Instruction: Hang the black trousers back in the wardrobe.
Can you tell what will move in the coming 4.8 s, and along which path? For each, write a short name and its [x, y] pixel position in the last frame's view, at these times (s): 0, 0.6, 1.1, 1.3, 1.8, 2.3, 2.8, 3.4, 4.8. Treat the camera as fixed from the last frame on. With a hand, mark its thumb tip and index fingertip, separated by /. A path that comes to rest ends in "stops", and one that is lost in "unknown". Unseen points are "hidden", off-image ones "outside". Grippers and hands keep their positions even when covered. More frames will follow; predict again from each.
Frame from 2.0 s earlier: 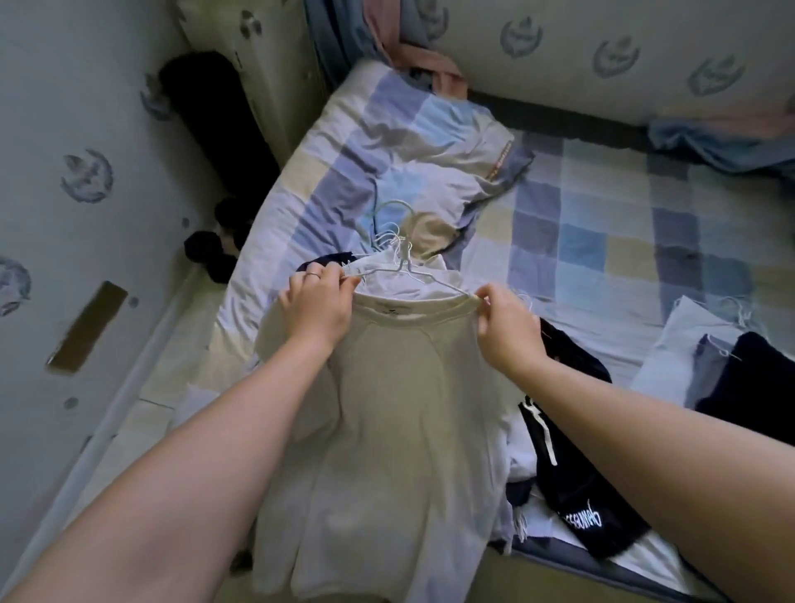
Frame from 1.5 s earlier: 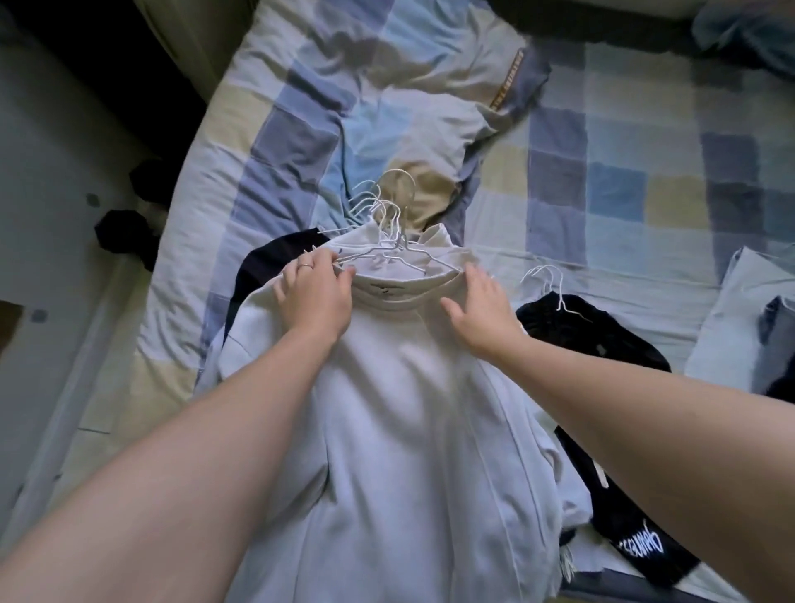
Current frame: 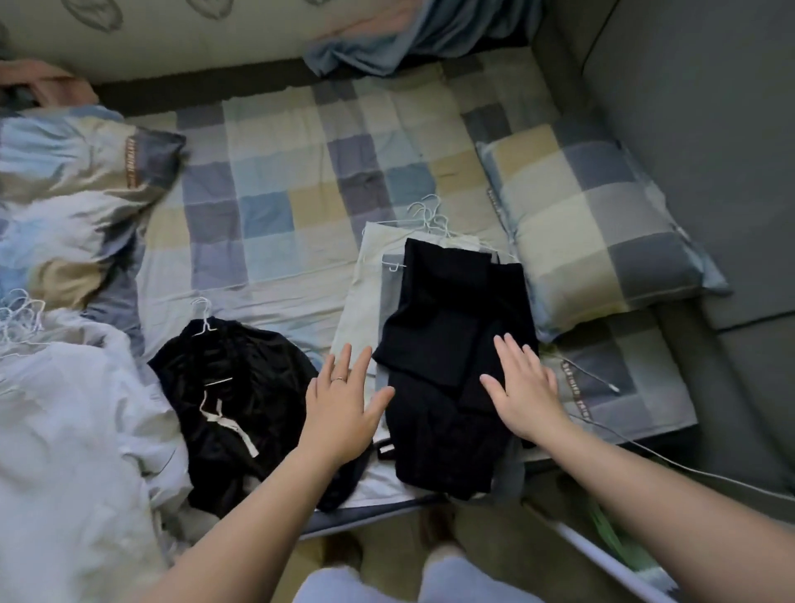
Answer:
black trousers on a hanger: [450, 361] [450, 361] [458, 343] [459, 342] [466, 352] [461, 386] [517, 566] outside hidden
left hand: [387, 382]/[366, 342] [417, 285]/[397, 266] [408, 253]/[382, 244] [409, 248]/[382, 236] [411, 227]/[393, 224] [373, 248]/[363, 248] [495, 469]/[455, 416] unknown
right hand: [484, 372]/[499, 335] [502, 284]/[514, 267] [496, 257]/[513, 253] [504, 255]/[520, 248] [552, 252]/[565, 243] [652, 352]/[667, 336] outside unknown

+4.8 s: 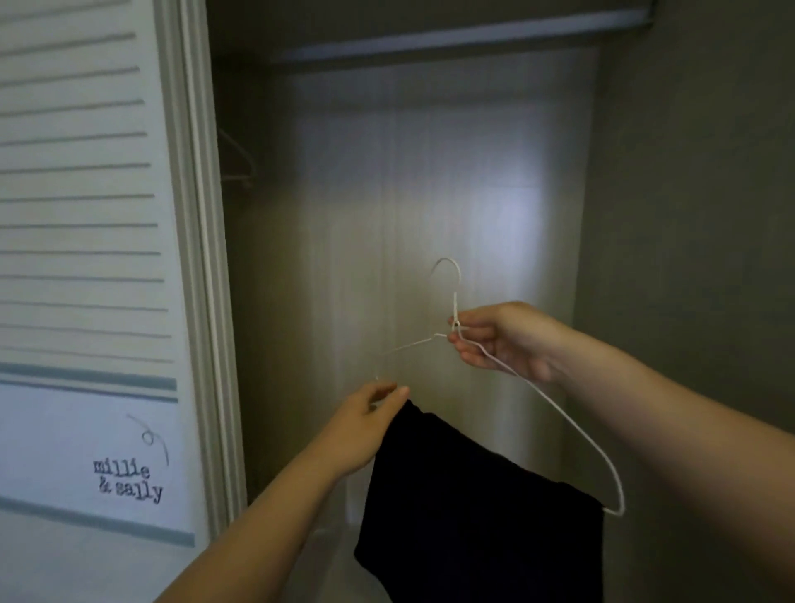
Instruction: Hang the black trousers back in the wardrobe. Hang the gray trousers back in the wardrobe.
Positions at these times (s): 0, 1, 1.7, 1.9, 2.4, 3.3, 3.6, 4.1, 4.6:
black trousers on a hanger: [478, 522] [328, 240] [320, 217] [309, 218] [305, 233] hidden hidden hidden hidden
left hand: [404, 386]/[404, 384] [318, 129]/[319, 146] [300, 113]/[299, 120] [296, 115]/[294, 122] [286, 147]/[274, 115] unknown
right hand: [457, 322]/[448, 325] [354, 88]/[335, 97] [330, 78]/[316, 88] [322, 86]/[310, 93] [319, 99]/[312, 99] outside unknown

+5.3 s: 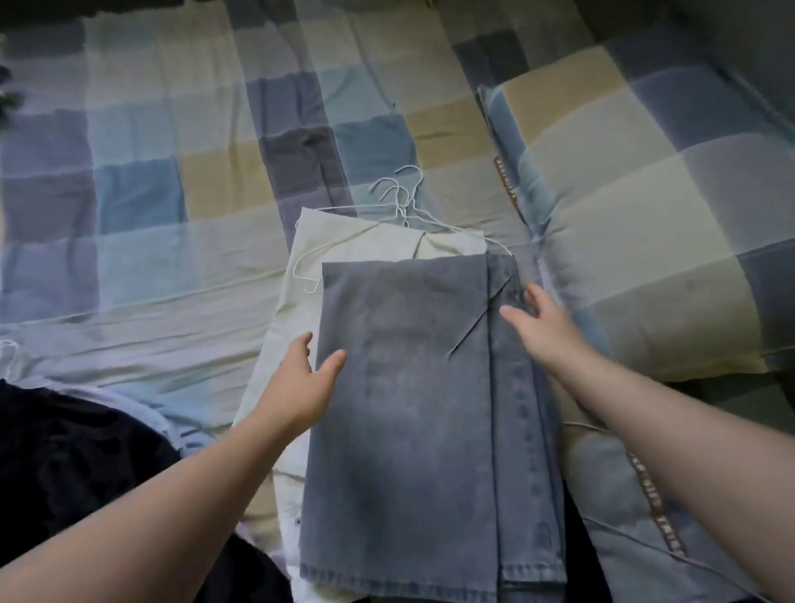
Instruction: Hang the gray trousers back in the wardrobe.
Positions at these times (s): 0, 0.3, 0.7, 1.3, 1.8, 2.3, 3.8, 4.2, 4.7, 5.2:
gray trousers on a hanger: [429, 416] [428, 393] [430, 378] [436, 437] outside hidden hidden hidden hidden hidden
left hand: [341, 350]/[308, 328] [337, 297]/[313, 283] [338, 254]/[303, 254] [284, 244]/[280, 264] outside/[31, 428] unknown
right hand: [498, 308]/[523, 283] [499, 280]/[508, 270] [502, 262]/[501, 263] [598, 266]/[598, 265] unknown

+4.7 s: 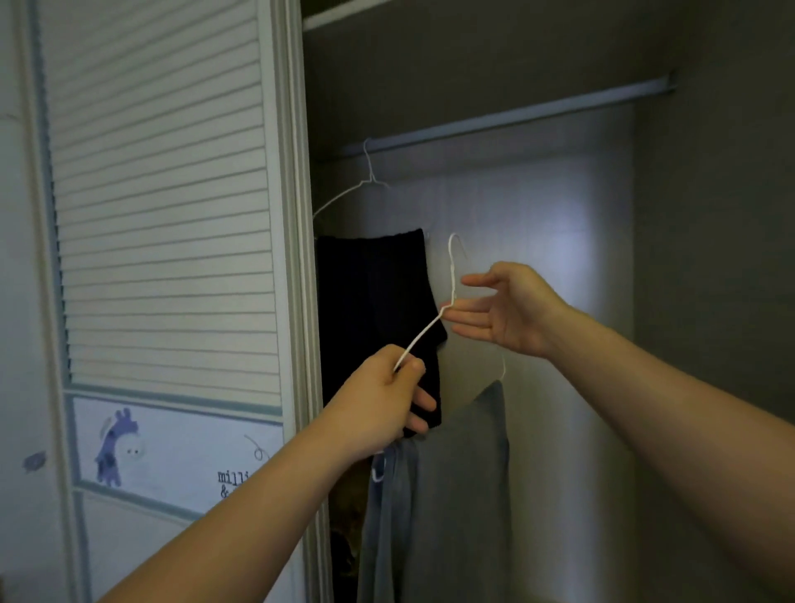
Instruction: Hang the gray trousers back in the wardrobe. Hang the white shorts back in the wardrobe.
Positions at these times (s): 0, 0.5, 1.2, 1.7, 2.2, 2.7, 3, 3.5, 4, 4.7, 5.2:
gray trousers on a hanger: [447, 510] [416, 339] [403, 264] [380, 274] [384, 282] [418, 310] hidden hidden hidden hidden hidden
left hand: [419, 356]/[429, 372] [382, 228]/[391, 241] [375, 184]/[376, 184] [360, 198]/[360, 199] [363, 194]/[356, 181] [243, 281]/[218, 283] outside unknown
right hand: [475, 285]/[458, 284] [435, 177]/[422, 177] [404, 149]/[395, 149] [386, 167]/[376, 169] [385, 164]/[380, 167] [288, 254]/[269, 233] outside unknown

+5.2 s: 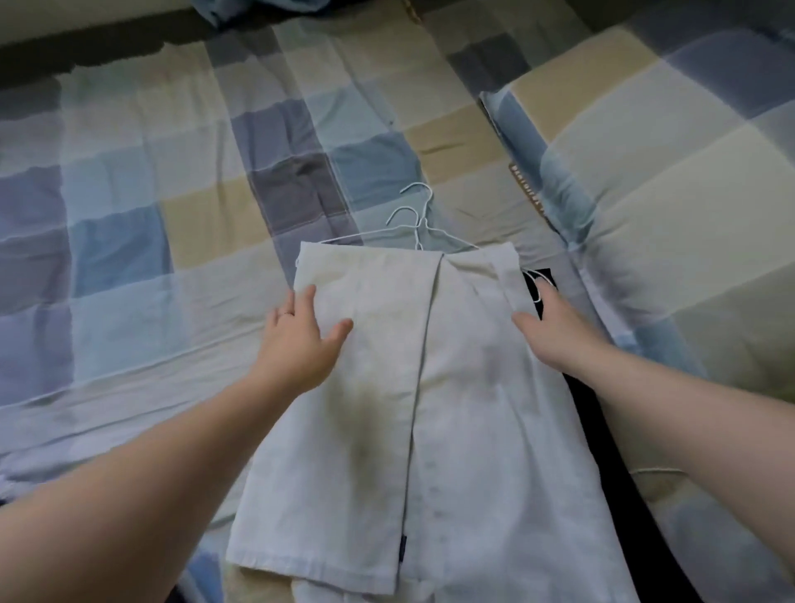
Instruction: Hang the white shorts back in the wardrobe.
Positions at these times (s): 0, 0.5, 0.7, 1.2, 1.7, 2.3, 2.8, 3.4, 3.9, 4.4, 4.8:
white shorts on a hanger: [429, 429] [422, 387] [424, 387] [423, 386] [434, 382] hidden hidden hidden hidden hidden hidden
left hand: [344, 317]/[306, 284] [328, 251]/[294, 239] [311, 252]/[318, 260] [315, 239]/[303, 229] [275, 192]/[278, 198] unknown
right hand: [515, 311]/[537, 276] [511, 277]/[534, 266] [518, 276]/[522, 290] [548, 270]/[540, 273] [615, 208]/[605, 205] unknown

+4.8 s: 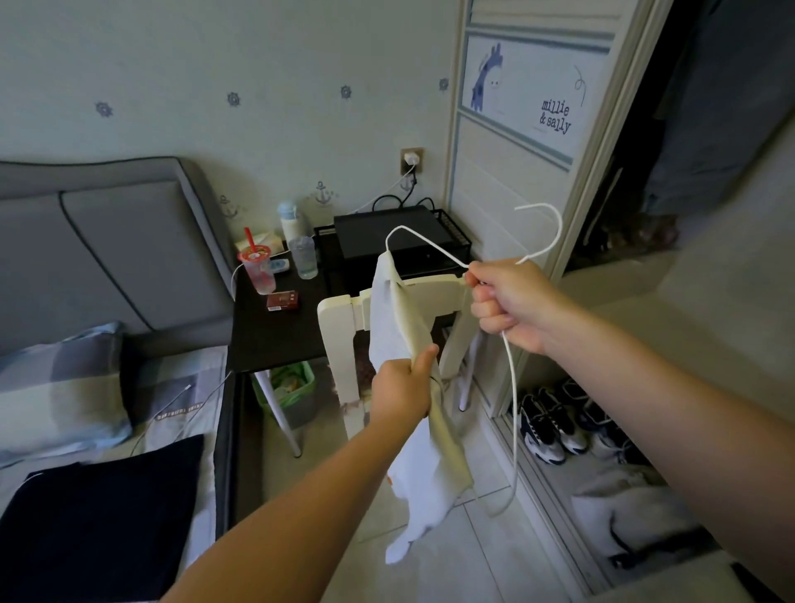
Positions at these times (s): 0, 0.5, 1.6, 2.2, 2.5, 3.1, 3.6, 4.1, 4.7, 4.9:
white shorts on a hanger: [422, 416] [394, 450] [490, 478] [531, 444] [587, 396] [686, 241] [739, 151] outside outside outside
left hand: [432, 343]/[420, 390] [385, 345]/[375, 396] [397, 326]/[386, 350] [408, 252]/[382, 215] [511, 180]/[490, 197] [771, 61]/[773, 42] outside outside outside outside
right hand: [471, 268]/[473, 281] [447, 295]/[440, 308] [504, 257]/[510, 279] [528, 234]/[527, 251] [557, 177]/[552, 197] outside outside outside outside outside

